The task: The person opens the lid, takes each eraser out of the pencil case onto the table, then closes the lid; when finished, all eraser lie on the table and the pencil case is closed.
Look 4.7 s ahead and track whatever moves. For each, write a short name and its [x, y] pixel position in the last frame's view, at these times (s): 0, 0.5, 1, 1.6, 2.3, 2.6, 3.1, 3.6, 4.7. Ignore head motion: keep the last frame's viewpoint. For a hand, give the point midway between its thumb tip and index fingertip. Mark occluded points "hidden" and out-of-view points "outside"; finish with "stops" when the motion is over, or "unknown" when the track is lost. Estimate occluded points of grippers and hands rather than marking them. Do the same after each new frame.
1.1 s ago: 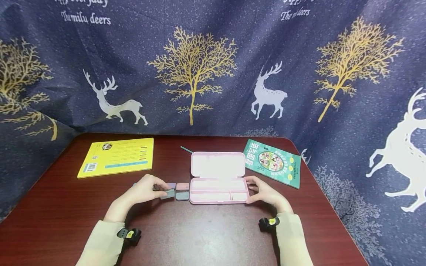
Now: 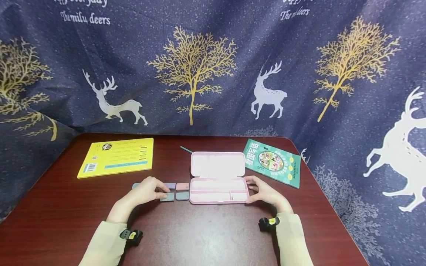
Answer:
left hand: [166, 196] [167, 195] [169, 194] [194, 184] [225, 185] [235, 191] [238, 194] stops

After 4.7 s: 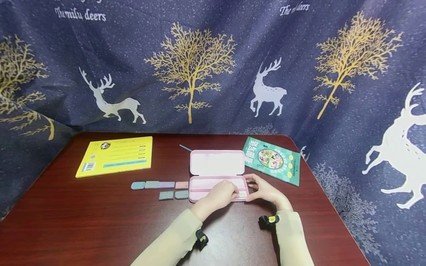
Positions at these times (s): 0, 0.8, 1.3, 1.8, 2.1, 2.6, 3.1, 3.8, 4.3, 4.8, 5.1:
white eraser: [239, 194] [236, 192] [225, 189] [206, 188] [190, 186] [167, 183] [154, 191] [151, 197] stops
left hand: [238, 196] [237, 192] [226, 190] [203, 189] [189, 186] [165, 184] [154, 192] [151, 197] stops

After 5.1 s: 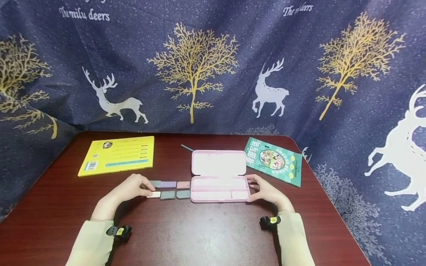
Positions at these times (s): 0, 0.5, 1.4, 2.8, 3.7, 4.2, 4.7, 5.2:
left hand: [152, 195] [153, 192] [172, 155] [194, 155] [196, 162] [197, 172] [196, 178] [197, 183]

